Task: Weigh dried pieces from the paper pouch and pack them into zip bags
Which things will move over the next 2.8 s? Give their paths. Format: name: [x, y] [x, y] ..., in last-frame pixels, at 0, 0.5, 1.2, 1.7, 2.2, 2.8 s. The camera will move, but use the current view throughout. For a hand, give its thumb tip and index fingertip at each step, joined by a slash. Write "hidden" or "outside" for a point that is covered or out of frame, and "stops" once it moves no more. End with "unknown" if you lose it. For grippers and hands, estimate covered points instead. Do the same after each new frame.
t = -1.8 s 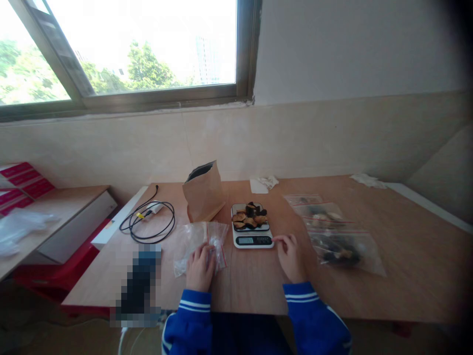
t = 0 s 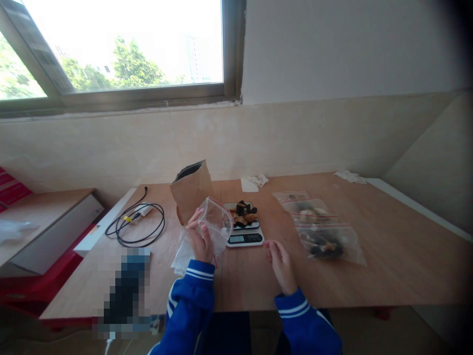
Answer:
small bunch of dried brown pieces: [251, 209] [251, 209] [251, 210] [255, 210] [231, 206] hidden
right hand: [272, 243]/[263, 244] [271, 238]/[266, 233] [246, 213]/[246, 205] [249, 208]/[250, 204] [219, 208]/[224, 204] [230, 201]/[223, 197]

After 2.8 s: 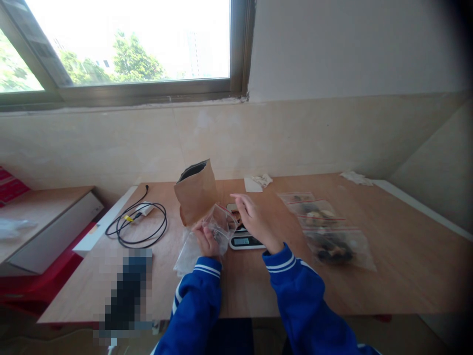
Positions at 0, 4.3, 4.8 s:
bunch of dried tan and dark pieces: [237, 217] [230, 206] [227, 217]
right hand: [237, 202]/[229, 198] [226, 204]/[226, 203] [223, 215]/[219, 210]

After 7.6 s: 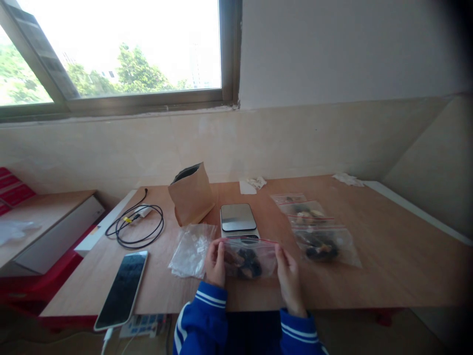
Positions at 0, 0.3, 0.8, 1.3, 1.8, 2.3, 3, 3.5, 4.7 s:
left hand: [222, 245]/[226, 241] [222, 246]/[224, 240] [223, 246]/[222, 244] [221, 246]/[221, 245] [226, 247]/[227, 246] [226, 249]/[228, 248] [229, 248]/[230, 248] [232, 249]/[232, 248] [234, 251]/[235, 250]

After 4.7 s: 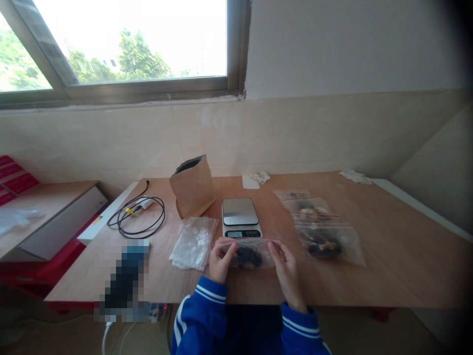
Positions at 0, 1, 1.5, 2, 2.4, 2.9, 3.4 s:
left hand: [235, 245]/[236, 243] [239, 247]/[240, 245] [238, 246]/[238, 246] [241, 250]/[243, 249] [239, 249]/[241, 248] [242, 250]/[244, 249] [245, 254]/[245, 250]
right hand: [271, 245]/[265, 242] [265, 245]/[262, 241] [264, 245]/[263, 240] [260, 249]/[257, 244] [259, 247]/[258, 247] [259, 252]/[255, 241] [254, 253]/[252, 253]

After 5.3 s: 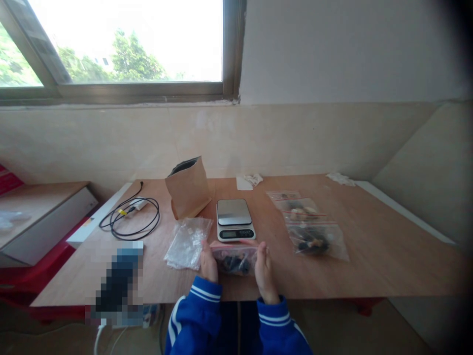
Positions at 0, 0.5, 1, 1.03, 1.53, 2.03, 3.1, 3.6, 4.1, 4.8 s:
clear zip bag with red seal: [236, 259] [254, 227] [266, 205] stops
brown paper pouch with red label: [188, 188] [188, 188] [188, 188] [188, 188] [188, 188] [188, 188] [204, 223] [204, 224] [203, 221] [198, 209]
left hand: [205, 242]/[229, 248] [210, 240]/[228, 243] [219, 245]/[234, 257] [219, 245]/[234, 257] [189, 218]/[176, 209] [187, 208]/[181, 200] [187, 218]/[188, 208] [186, 217]/[188, 207] [186, 217]/[186, 208] [181, 217]/[181, 207]

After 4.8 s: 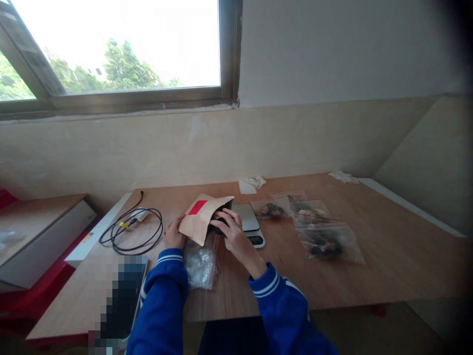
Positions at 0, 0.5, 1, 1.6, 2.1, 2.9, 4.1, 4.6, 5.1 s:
brown paper pouch with red label: [203, 217] [192, 202] [192, 202] [191, 202] [190, 203] [191, 203] [208, 229] [206, 226] [204, 219]
handful of dark dried pieces: [223, 219] [238, 223] [241, 221] [244, 220] stops
left hand: [187, 227]/[186, 216] [184, 225]/[181, 218] [183, 225]/[179, 218] [182, 226]/[179, 218] [182, 226]/[178, 218] [182, 227]/[180, 218] [177, 222]/[179, 212] [179, 225]/[180, 214] [182, 227]/[183, 218]
right hand: [230, 232]/[209, 222] [247, 229]/[230, 217] [248, 222]/[240, 206] [251, 222]/[245, 212] [250, 223]/[242, 226] [246, 223]/[240, 224] unknown

